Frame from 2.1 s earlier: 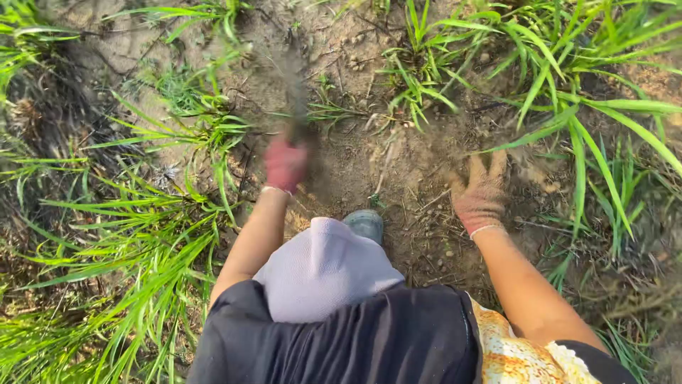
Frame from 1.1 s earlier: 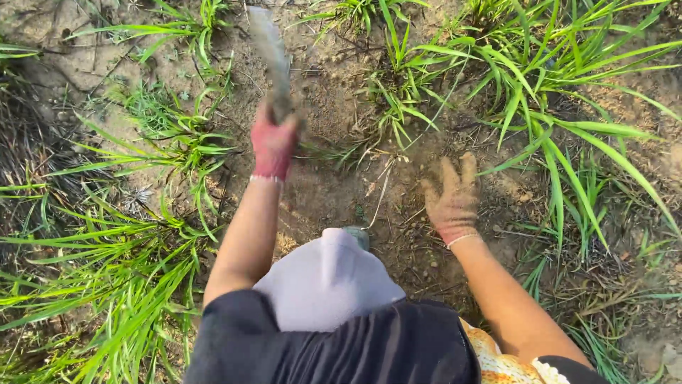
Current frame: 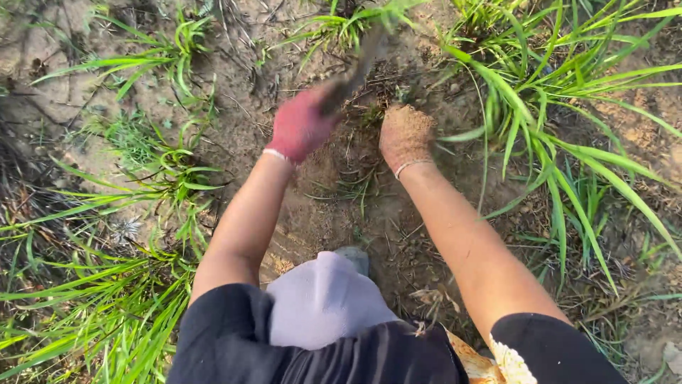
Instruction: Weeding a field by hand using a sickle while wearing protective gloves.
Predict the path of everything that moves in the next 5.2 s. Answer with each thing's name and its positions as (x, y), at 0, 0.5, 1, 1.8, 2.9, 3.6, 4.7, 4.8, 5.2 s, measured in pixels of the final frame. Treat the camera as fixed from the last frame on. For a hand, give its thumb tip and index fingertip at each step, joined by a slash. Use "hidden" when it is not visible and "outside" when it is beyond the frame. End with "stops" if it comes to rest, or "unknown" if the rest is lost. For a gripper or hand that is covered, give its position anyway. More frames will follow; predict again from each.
metal sickle: (355, 73) (376, 97) (344, 54) (365, 151) (381, 185) (372, 140) (484, 119) (500, 103) (507, 122)
large bunch of long grass: (538, 133) (538, 133) (538, 133) (538, 133) (538, 133) (538, 133) (620, 128) (624, 145) (647, 166)
short leafy weed: (389, 107) (390, 127) (394, 151) (398, 171) (443, 231) (443, 231) hidden hidden hidden
left hand: (341, 125)/(340, 92) (342, 100)/(331, 90) (336, 122)/(334, 97) (333, 160)/(339, 136) (352, 210)/(367, 188) (343, 175)/(350, 147) (472, 169)/(461, 132) (483, 153)/(476, 115) (476, 158)/(486, 130)
right hand: (396, 125)/(399, 118) (399, 141)/(400, 140) (401, 152)/(402, 154) (408, 161)/(410, 161) (437, 206)/(432, 207) (461, 237)/(466, 208) (499, 120)/(508, 122) (511, 116)/(513, 129) (537, 143)/(531, 140)

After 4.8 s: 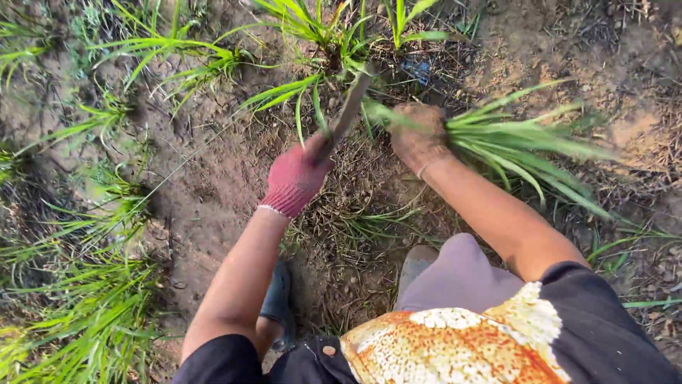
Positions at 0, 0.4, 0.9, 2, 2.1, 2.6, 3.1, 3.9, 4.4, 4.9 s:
metal sickle: (344, 115) (366, 130) (317, 64) (391, 136) (372, 114) (400, 141) (349, 113) (376, 92) (397, 115) (293, 139)
large bunch of long grass: (501, 137) (515, 159) (513, 156) (536, 159) (537, 162) (533, 179) (511, 175) stops
left hand: (334, 165)/(326, 130) (337, 169)/(347, 141) (348, 142)/(333, 108) (357, 183)/(371, 147) (356, 169)/(367, 137) (369, 186)/(381, 149) (351, 164)/(340, 130) (352, 137)/(360, 105) (382, 121)/(373, 86) (290, 175)/(280, 145)
right hand: (398, 118)/(405, 130) (421, 142)/(420, 139) (421, 138)/(419, 132) (437, 169)/(439, 166) (434, 171)/(432, 163) (433, 189)/(433, 187) (398, 131)/(404, 133) (436, 100)/(439, 104) (437, 179)/(439, 178) (424, 196)/(423, 163)

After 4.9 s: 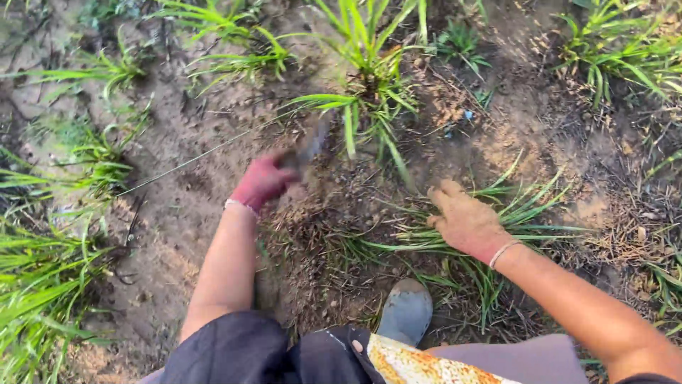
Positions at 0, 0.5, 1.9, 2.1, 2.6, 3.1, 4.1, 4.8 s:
metal sickle: (309, 144) (272, 89) (339, 86) (304, 9) (342, 92) (309, 14) (343, 71) (334, 134)
upright clump of green grass: (371, 83) (371, 83) (425, 132) (422, 138) (436, 156) (456, 181) hidden hidden
left hand: (299, 178)/(292, 148) (296, 134)/(279, 107) (306, 95)/(313, 64) (312, 68)/(306, 45) (303, 102)/(311, 89) (320, 87)/(312, 64) (333, 120)/(333, 98) (304, 168)/(323, 143)
right hand: (430, 223)/(434, 194) (352, 189)/(375, 164) (377, 108)/(377, 102) (376, 115)/(373, 110) (386, 130)/(384, 135) (391, 166)/(388, 167) (374, 186)/(376, 172) (378, 181)/(379, 171)

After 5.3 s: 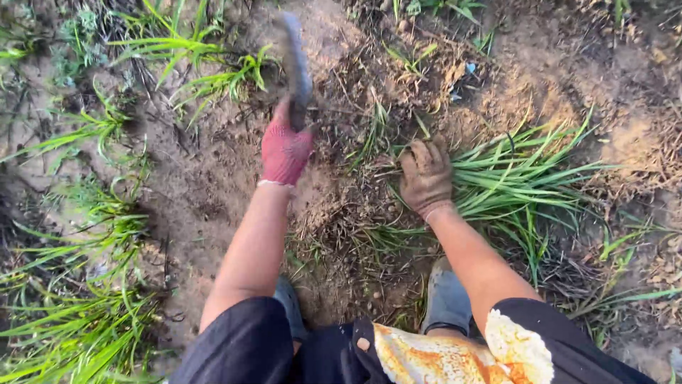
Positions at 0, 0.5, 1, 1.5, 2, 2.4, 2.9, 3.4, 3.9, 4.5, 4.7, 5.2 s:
metal sickle: (298, 69) (372, 151) (299, 88) (370, 125) (316, 58) (322, 62) (393, 118) (314, 94) (347, 117) (182, 165) (122, 124) (212, 86)
large bunch of long grass: (506, 179) (506, 179) (506, 179) (506, 179) (506, 179) (506, 179) (506, 179) (521, 201) (493, 203) (461, 182) stops
left hand: (314, 123)/(293, 89) (341, 183)/(352, 160) (324, 136)/(301, 106) (344, 165)/(356, 136) (336, 114)/(322, 88) (339, 109)/(320, 80) (364, 152)/(377, 126) (318, 154)/(316, 124) (335, 161)/(336, 138) (148, 221)/(151, 206) (153, 182)/(129, 166) (214, 106)/(210, 86)
right hand: (403, 174)/(402, 161) (402, 176)/(403, 159) (404, 192)/(405, 176) (403, 190)/(404, 179) (404, 191)/(405, 175) (401, 192)/(403, 174) (404, 190)/(404, 169) (411, 180)/(412, 180) (401, 170)/(413, 154) (423, 143)/(425, 129) (422, 134)/(436, 116) (391, 142)/(397, 125)

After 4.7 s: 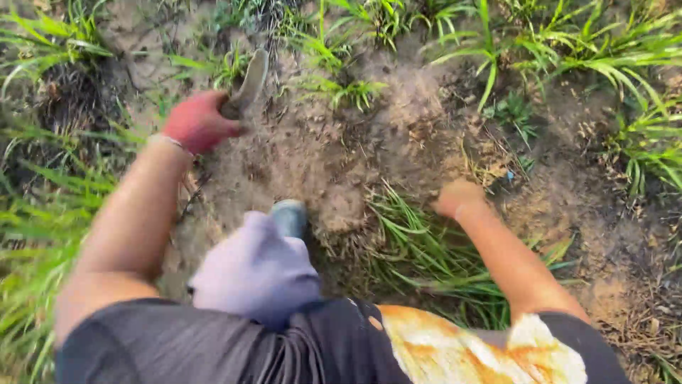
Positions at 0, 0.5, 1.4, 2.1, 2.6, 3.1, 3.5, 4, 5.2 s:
metal sickle: (249, 85) (304, 90) (297, 51) (303, 49) (282, 32) (315, 83) (311, 94) (287, 96) (313, 134)
small green grass tuft: (346, 92) (346, 92) (346, 92) (346, 92) (346, 92) (346, 92) (346, 92) (346, 92) (354, 111)
left hand: (245, 130)/(233, 112) (296, 103)/(302, 89) (282, 91)/(289, 74) (285, 85)/(290, 65) (280, 62)/(282, 47) (306, 96)/(317, 76) (302, 114)/(309, 96) (279, 131)/(276, 110) (286, 116)/(285, 93)
right hand: (433, 203)/(449, 197) (409, 196)/(419, 187) (326, 148)/(330, 143) (323, 150)/(326, 145) (324, 155)/(327, 150) (324, 160)/(327, 154) (317, 157)/(319, 149) (308, 157)/(310, 150) (353, 125)/(359, 122)

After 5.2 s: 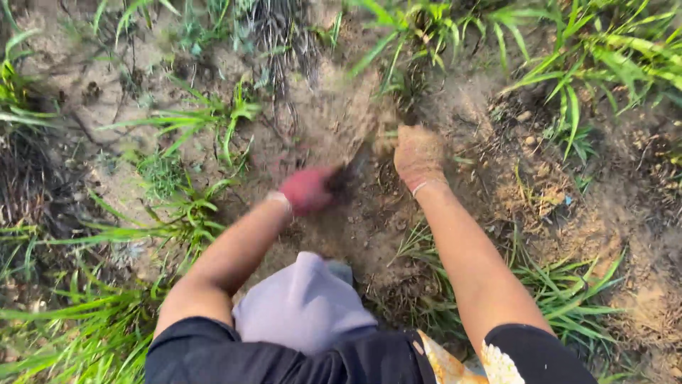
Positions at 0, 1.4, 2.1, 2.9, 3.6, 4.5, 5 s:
metal sickle: (355, 165) (296, 49) (364, 100) (417, 91) (383, 89) (392, 172) (663, 195)
small green grass tuft: (410, 133) (438, 154) (445, 170) (467, 177) (475, 157) hidden hidden
left hand: (317, 146)/(309, 113) (330, 116)/(312, 84) (346, 141)/(344, 115) (386, 126)/(396, 106) (370, 147)/(377, 119) (354, 201)/(368, 169) (640, 304)/(627, 256)
right hand: (400, 144)/(407, 139) (462, 182)/(472, 172) (478, 197)/(492, 196) (484, 186)/(501, 188) (487, 157)/(490, 160) (410, 248)/(428, 197) (611, 191)/(581, 195)

